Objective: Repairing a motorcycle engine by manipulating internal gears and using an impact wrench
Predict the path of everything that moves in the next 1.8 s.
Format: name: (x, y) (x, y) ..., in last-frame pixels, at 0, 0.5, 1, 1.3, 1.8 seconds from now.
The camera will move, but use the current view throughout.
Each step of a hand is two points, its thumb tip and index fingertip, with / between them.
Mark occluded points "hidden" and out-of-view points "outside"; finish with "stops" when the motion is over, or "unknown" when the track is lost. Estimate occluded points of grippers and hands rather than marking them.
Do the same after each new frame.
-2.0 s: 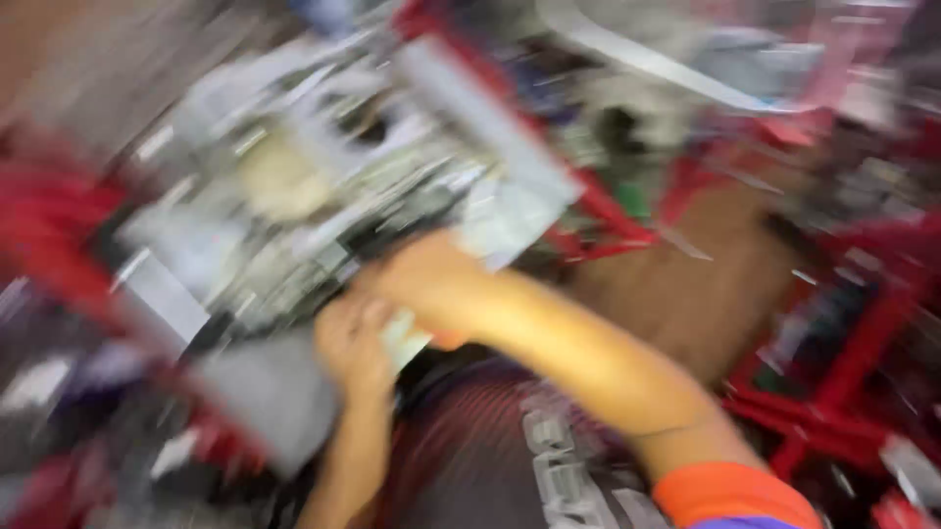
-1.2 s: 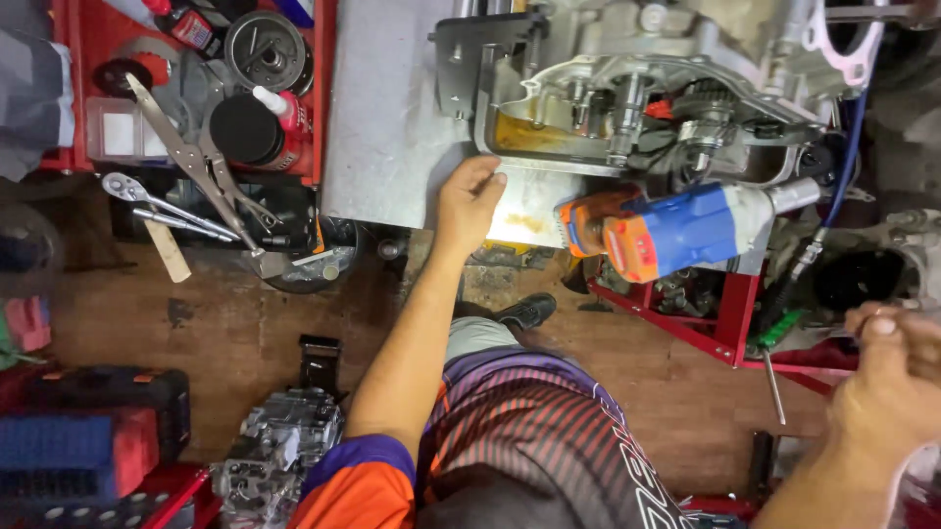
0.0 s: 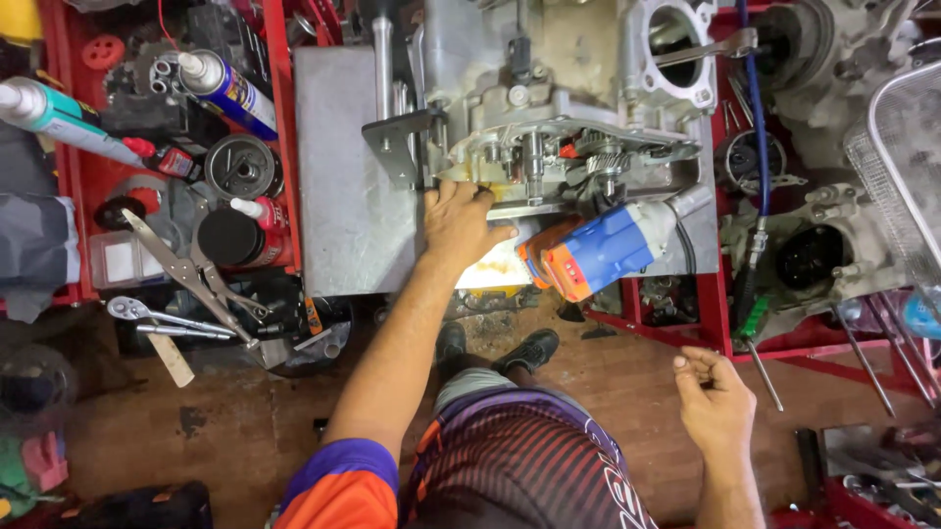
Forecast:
left hand: (517, 233)/(493, 196) (523, 227)/(491, 197) (513, 222)/(503, 200) (501, 219)/(500, 209) (509, 272)/(506, 271)
right hand: (681, 363)/(686, 352) (693, 367)/(698, 357) (696, 370)/(701, 359) (688, 370)/(692, 359) (630, 371)/(630, 360)

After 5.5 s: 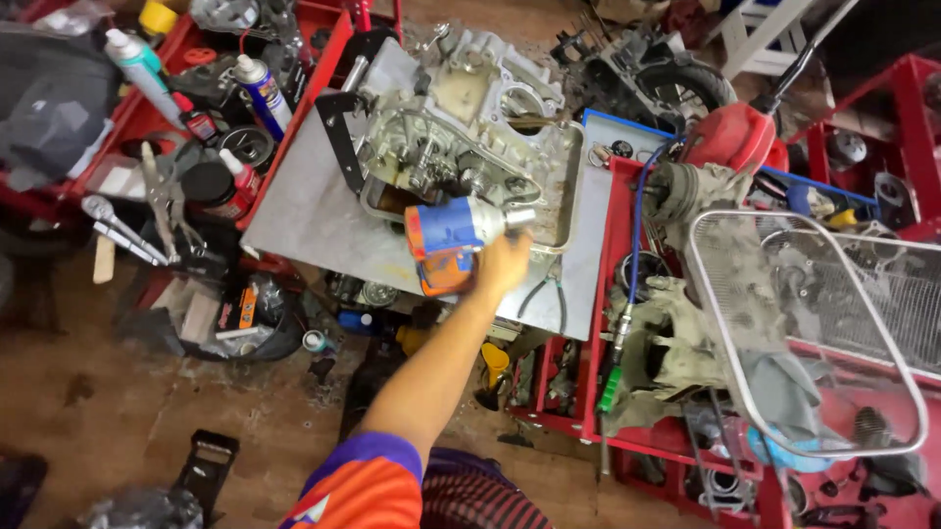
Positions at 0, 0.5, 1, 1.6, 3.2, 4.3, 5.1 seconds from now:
blue and orange cordless impact wrench: (451, 231) (451, 231) (460, 239) (453, 244) (465, 310) (459, 244) (462, 236)
left hand: (525, 238)/(506, 225) (398, 317)/(414, 309) (398, 220)/(416, 213) (470, 197)/(460, 217) (481, 191)/(496, 214) (490, 199)/(508, 223) (488, 188)/(505, 216)

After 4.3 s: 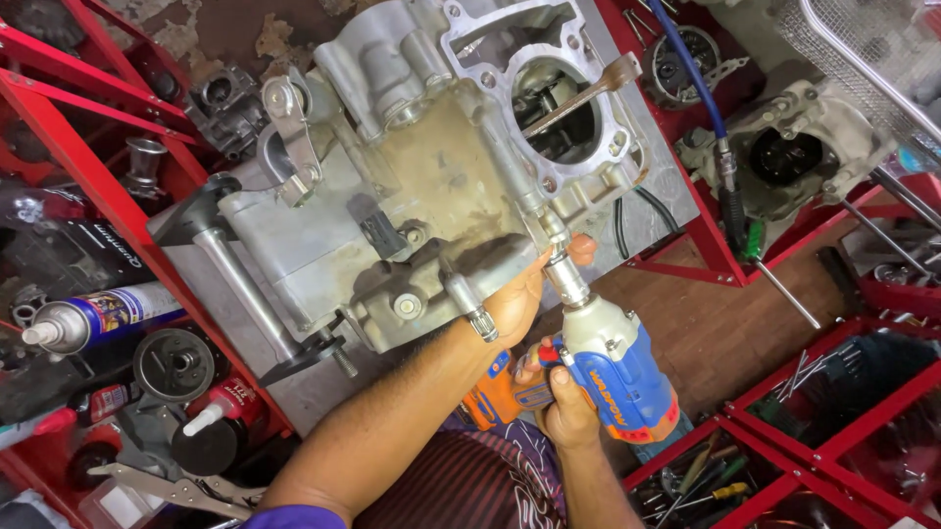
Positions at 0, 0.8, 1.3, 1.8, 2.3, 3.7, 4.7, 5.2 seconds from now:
blue and orange cordless impact wrench: (609, 376) (609, 371) (611, 370) (612, 370) (610, 370) (709, 285) (644, 260) (659, 267)
left hand: (548, 249)/(584, 245) (540, 244)/(580, 247) (547, 236)/(578, 239) (545, 236)/(582, 236) (541, 236)/(577, 232) (533, 232)/(559, 228) (550, 227)/(568, 231) (530, 226)/(546, 227)
right hand: (559, 372)/(543, 344) (565, 374)/(542, 348) (566, 373)/(542, 349) (569, 371)/(545, 350) (567, 372)/(544, 346) (649, 275)/(660, 252) (580, 267)/(613, 234) (587, 263)/(619, 238)

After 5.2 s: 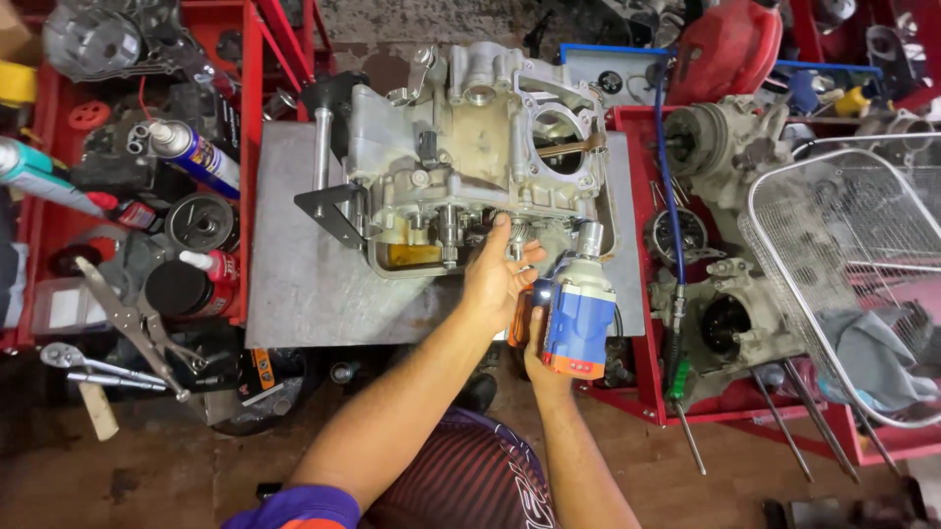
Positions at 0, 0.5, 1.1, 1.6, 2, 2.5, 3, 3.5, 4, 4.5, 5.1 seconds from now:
blue and orange cordless impact wrench: (578, 316) (577, 314) (453, 343) (291, 306) (270, 297) stops
grey rag: (550, 240) (550, 240) hidden hidden hidden (548, 247) (560, 278) (564, 258) (572, 264) (564, 255) (560, 264)
small steel nut: hidden hidden hidden (241, 296) (310, 290) (406, 281) (513, 271) hidden hidden hidden hidden
left hand: (503, 218)/(514, 236) (506, 218)/(511, 237) (365, 298)/(378, 282) (241, 303)/(247, 282) (240, 306)/(243, 294) (342, 366)/(345, 354) (504, 249)/(518, 260) (536, 222)/(527, 254) (544, 225)/(531, 253) (526, 219)/(530, 239) (527, 219)/(527, 245)
right hand: (532, 299)/(561, 285) (531, 301)/(559, 291) (378, 317)/(400, 283) (276, 311)/(308, 261) (300, 322)/(329, 270) (537, 262)/(563, 241) (568, 294)/(577, 290) (566, 259)/(574, 247) (569, 267)/(583, 256) (563, 232)/(564, 229) (562, 244)/(561, 223)

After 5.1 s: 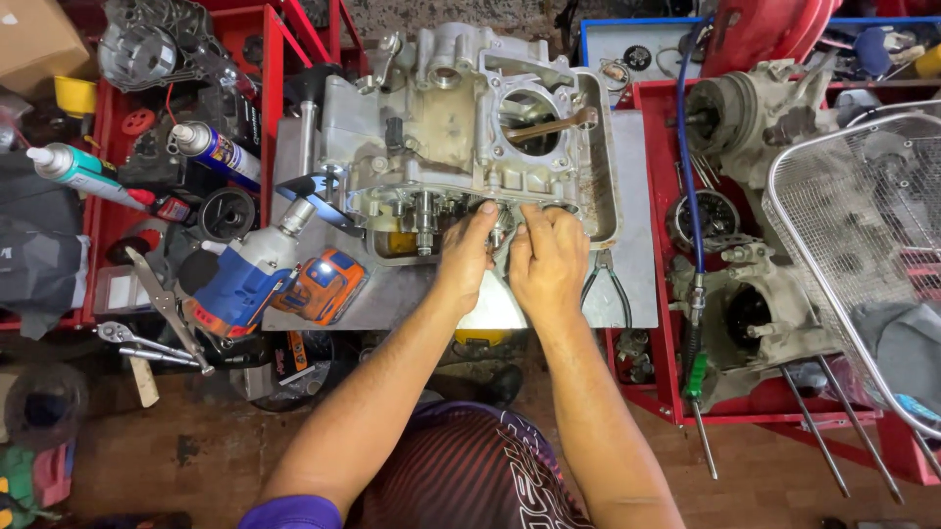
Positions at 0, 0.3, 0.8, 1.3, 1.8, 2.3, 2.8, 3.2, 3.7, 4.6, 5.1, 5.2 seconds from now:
grey rag: (509, 247) (524, 240) (497, 270) stops
left hand: (492, 202)/(498, 230) (476, 202)/(498, 229) (458, 218)/(471, 210) (459, 216)/(479, 210) (453, 207)/(473, 206) (460, 220)/(467, 215) (476, 239)/(473, 225) (473, 237)/(473, 225) (473, 238)/(473, 225) (467, 215)/(473, 211) (487, 204)/(490, 205) (485, 211)/(488, 207)
right hand: (526, 227)/(523, 206) (524, 235)/(536, 217) (517, 240)/(531, 215) (486, 244)/(507, 207) (484, 243)/(506, 206) (530, 266)/(548, 243) (506, 269)/(512, 227) (498, 263)/(506, 230) (501, 259)/(507, 227) (483, 234)/(507, 224) (483, 218)/(500, 220) (485, 217)/(500, 217)

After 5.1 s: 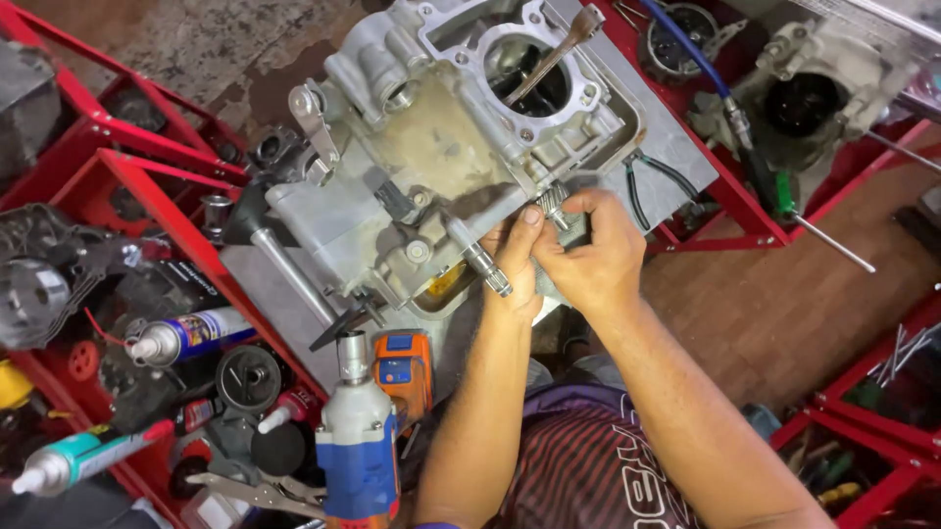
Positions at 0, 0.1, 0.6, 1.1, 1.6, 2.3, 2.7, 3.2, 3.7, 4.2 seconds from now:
left hand: (538, 202)/(535, 197) (536, 209)/(531, 201) (534, 210)/(531, 198) (541, 211)/(536, 200) (542, 211)/(544, 203) (564, 255)/(547, 232) (570, 256)/(557, 226) (558, 268)/(546, 236) (566, 273)/(556, 237) (562, 273)/(553, 240)
right hand: (544, 219)/(568, 209) (546, 216)/(567, 207) (550, 225)/(566, 212) (556, 232)/(571, 220) (549, 233)/(571, 222) (570, 241)/(588, 203) (576, 238)/(581, 200) (582, 243)/(583, 213) (588, 243)/(587, 218) (573, 253)/(579, 217)

